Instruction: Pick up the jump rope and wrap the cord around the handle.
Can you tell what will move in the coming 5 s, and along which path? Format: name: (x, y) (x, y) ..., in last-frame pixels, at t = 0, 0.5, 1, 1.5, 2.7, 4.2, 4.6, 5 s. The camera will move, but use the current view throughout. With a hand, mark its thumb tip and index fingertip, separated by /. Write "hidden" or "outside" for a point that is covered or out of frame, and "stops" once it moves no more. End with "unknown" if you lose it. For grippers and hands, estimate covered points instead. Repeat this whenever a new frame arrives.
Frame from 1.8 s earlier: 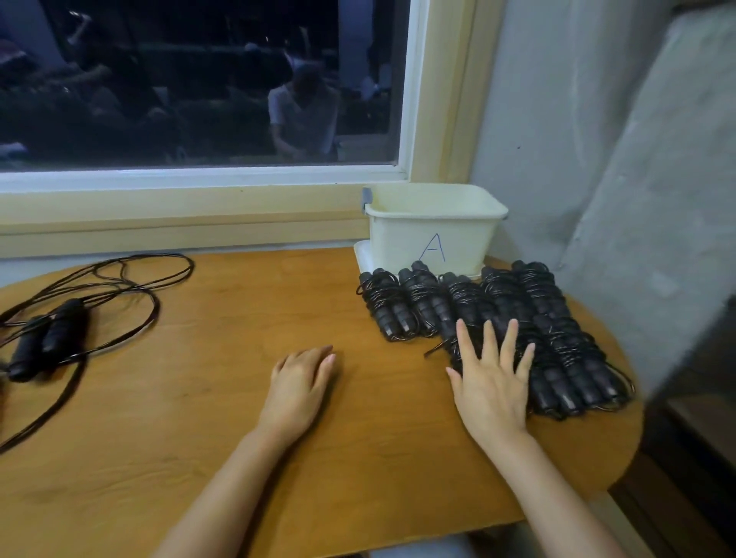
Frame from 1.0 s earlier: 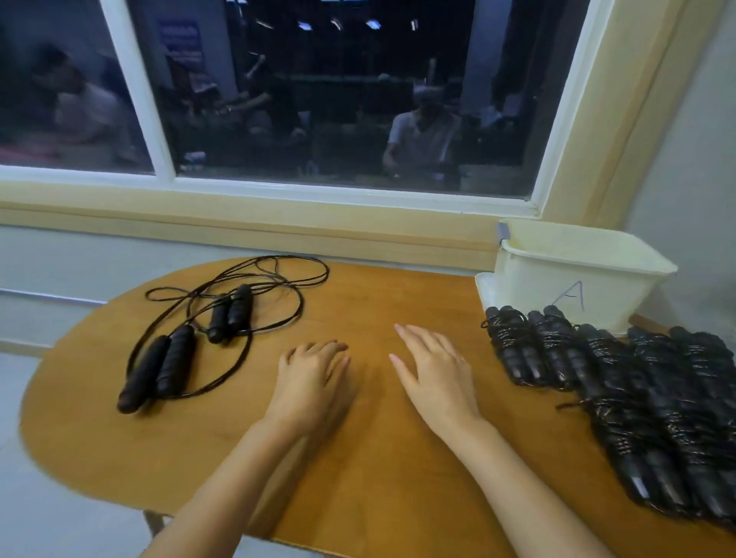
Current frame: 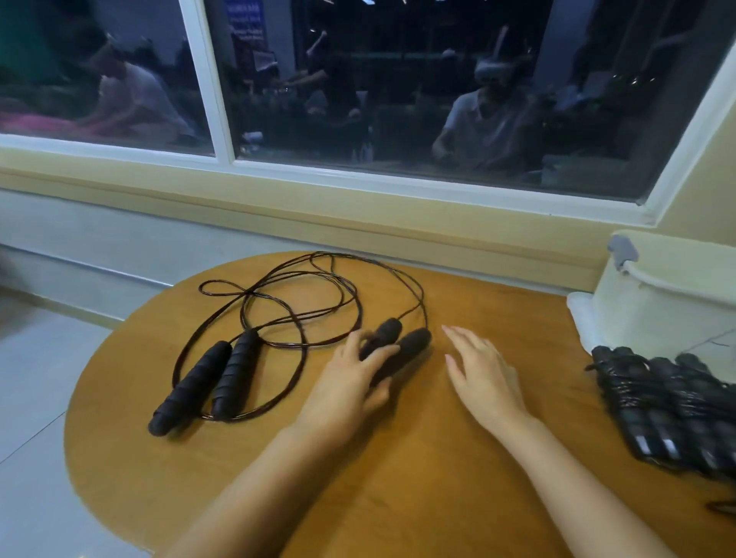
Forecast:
black jump rope: (391, 350) (454, 429) (444, 430) (446, 428) (449, 434) (457, 421) (456, 419) (454, 414)
left hand: (391, 379)/(399, 341) (429, 461)/(441, 422) (431, 463)/(440, 417) (427, 453)/(437, 421) (424, 459)/(437, 405) (447, 425)/(446, 401) (449, 449)/(447, 395) (438, 440)/(446, 398)
right hand: (448, 352)/(442, 319) (514, 442)/(504, 407) (496, 433)/(487, 402) (533, 450)/(533, 436) (506, 448)/(506, 433) (436, 496)/(445, 499) (443, 532)/(435, 500) (499, 514)/(496, 499)

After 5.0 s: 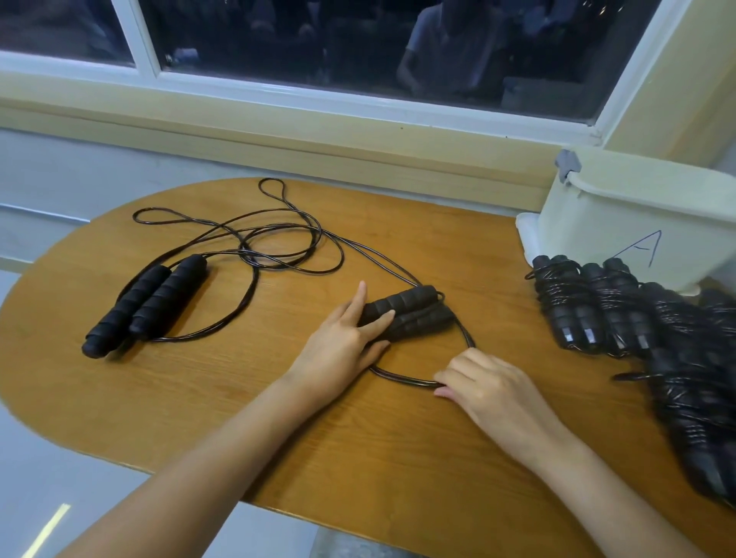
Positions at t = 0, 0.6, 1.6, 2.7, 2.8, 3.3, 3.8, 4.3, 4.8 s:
black jump rope: (400, 316) (408, 299) (393, 293) (429, 298) (427, 292) (417, 316) (405, 294) (403, 258) (388, 249)
left hand: (386, 341)/(394, 305) (385, 319)/(396, 284) (367, 336)/(351, 265) (436, 327)/(414, 267) (429, 324)/(406, 254) (417, 343)/(407, 264) (392, 338)/(358, 273) (425, 296)/(372, 241) (398, 270)/(364, 227)
right hand: (437, 395)/(436, 384) (474, 348)/(471, 353) (402, 311)/(406, 351) (421, 363)/(417, 361) (444, 362)/(437, 363) (485, 316)/(496, 341) (401, 265)/(410, 292) (441, 358)/(425, 336) (458, 340)/(457, 335)

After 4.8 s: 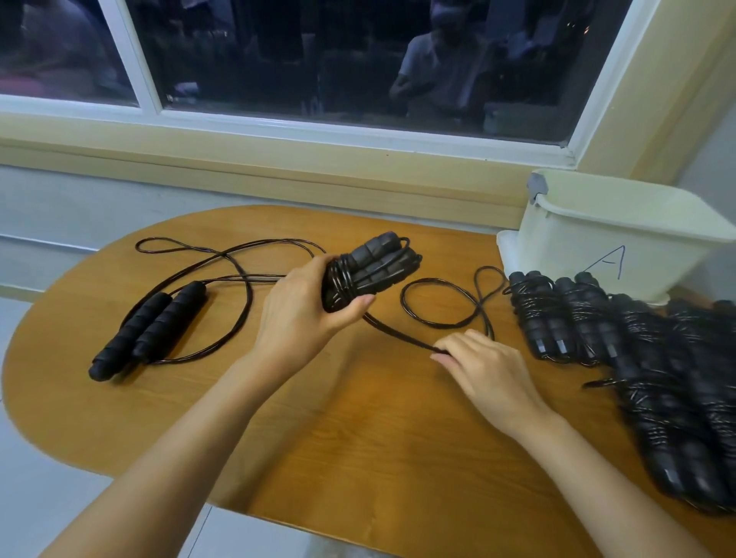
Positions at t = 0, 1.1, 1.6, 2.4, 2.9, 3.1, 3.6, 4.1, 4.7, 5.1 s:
black jump rope: (366, 273) (377, 315) (379, 292) (372, 329) (429, 285) (440, 293) (459, 283) (463, 292) (525, 329) (466, 318)
left hand: (372, 292)/(344, 254) (373, 348)/(341, 308) (396, 318)/(362, 284) (395, 295)/(376, 340) (440, 347)/(425, 287) (431, 337)/(432, 286) (435, 305)/(436, 275) (439, 320)/(437, 319) (414, 348)/(436, 349) (350, 324)/(383, 285)
right hand: (433, 355)/(434, 350) (386, 271)/(399, 298) (404, 337)/(399, 362) (401, 336)/(389, 269) (426, 303)/(435, 274) (443, 303)/(444, 287) (471, 285)/(457, 287) (462, 296)/(463, 272) (511, 340)/(541, 299) (459, 340)/(495, 285)

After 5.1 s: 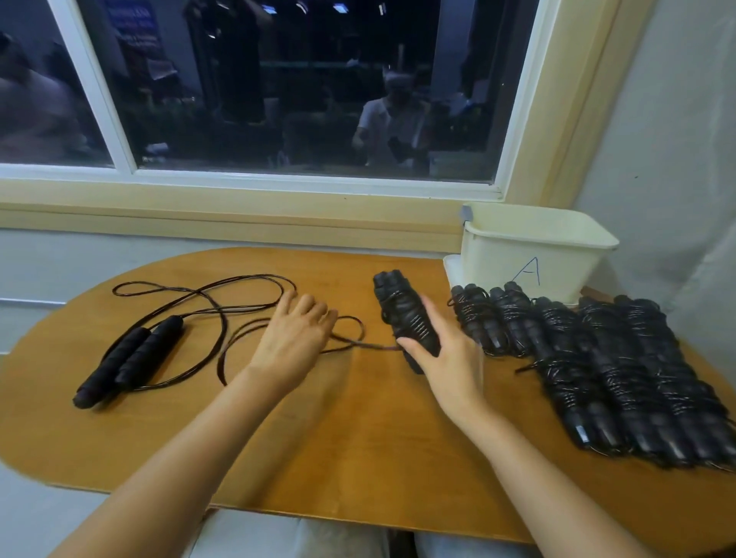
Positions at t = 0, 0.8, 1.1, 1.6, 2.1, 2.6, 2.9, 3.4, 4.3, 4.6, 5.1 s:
black jump rope: (407, 319) (418, 306) (413, 311) (412, 310) (418, 311) (406, 312) (404, 321) (410, 324) (405, 323) (410, 316) (414, 320)
left hand: (314, 335)/(339, 300) (409, 320)/(402, 304) (403, 322)/(397, 305) (402, 322)/(394, 305) (402, 320)/(400, 296) (400, 321)/(401, 305) (410, 323)/(396, 314) (397, 322)/(395, 312) (403, 319)/(386, 316) (406, 328)/(394, 312) (399, 323)/(399, 306)
right hand: (401, 336)/(425, 289) (421, 297)/(431, 281) (416, 310)/(428, 287) (425, 314)/(431, 291) (400, 323)/(420, 303) (408, 316)/(405, 307) (402, 323)/(422, 292) (420, 319)/(425, 296) (404, 327)/(415, 309) (388, 351)/(422, 306) (397, 342)/(421, 312)

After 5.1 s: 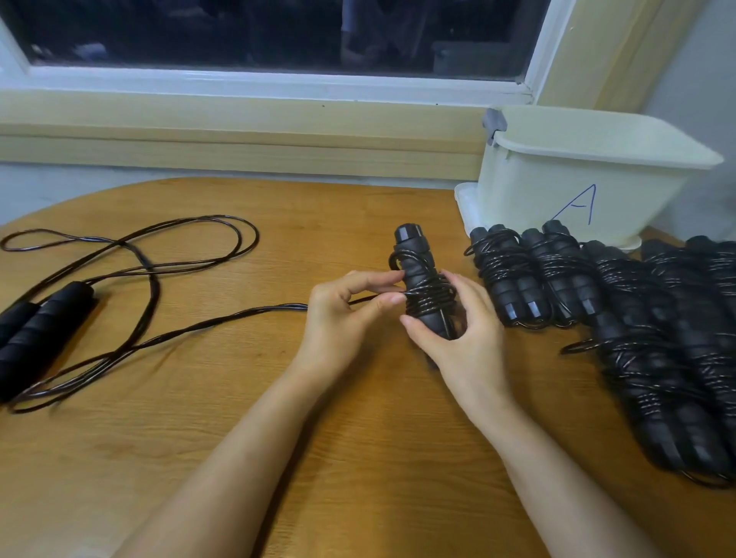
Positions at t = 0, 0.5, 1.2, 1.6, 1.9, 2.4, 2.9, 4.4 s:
black jump rope: (424, 288) (411, 282) (407, 286) (422, 280) (416, 286) (407, 289) (406, 294) (428, 282)
left hand: (403, 294)/(403, 268) (402, 283)/(389, 257) (403, 287)/(401, 265) (400, 290)/(394, 248) (390, 280)/(389, 255) (396, 286)/(385, 273) (406, 293)/(393, 281) (407, 285)/(398, 264)
right hand: (400, 318)/(434, 272) (404, 311)/(430, 260) (395, 324)/(425, 251) (416, 308)/(445, 247) (408, 309)/(438, 247) (420, 304)/(431, 254) (396, 313)/(428, 253) (401, 313)/(441, 257)

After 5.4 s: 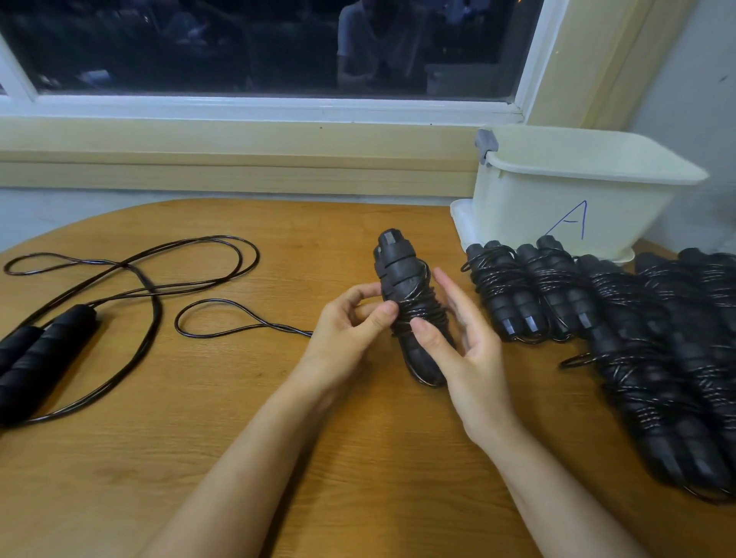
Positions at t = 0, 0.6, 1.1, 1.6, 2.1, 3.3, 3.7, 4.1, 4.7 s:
left hand: (396, 308)/(397, 288) (394, 307)/(392, 291) (400, 311)/(387, 300) (407, 315)/(388, 298) (405, 309)/(386, 300) (401, 310)/(389, 306) (402, 308)/(400, 297) (392, 305)/(383, 276) (394, 304)/(390, 295)
right hand: (407, 324)/(428, 269) (431, 313)/(436, 272) (437, 309)/(442, 265) (425, 310)/(427, 272) (401, 330)/(424, 274) (392, 343)/(431, 275) (402, 336)/(432, 275) (402, 330)/(431, 272) (408, 323)/(428, 268)

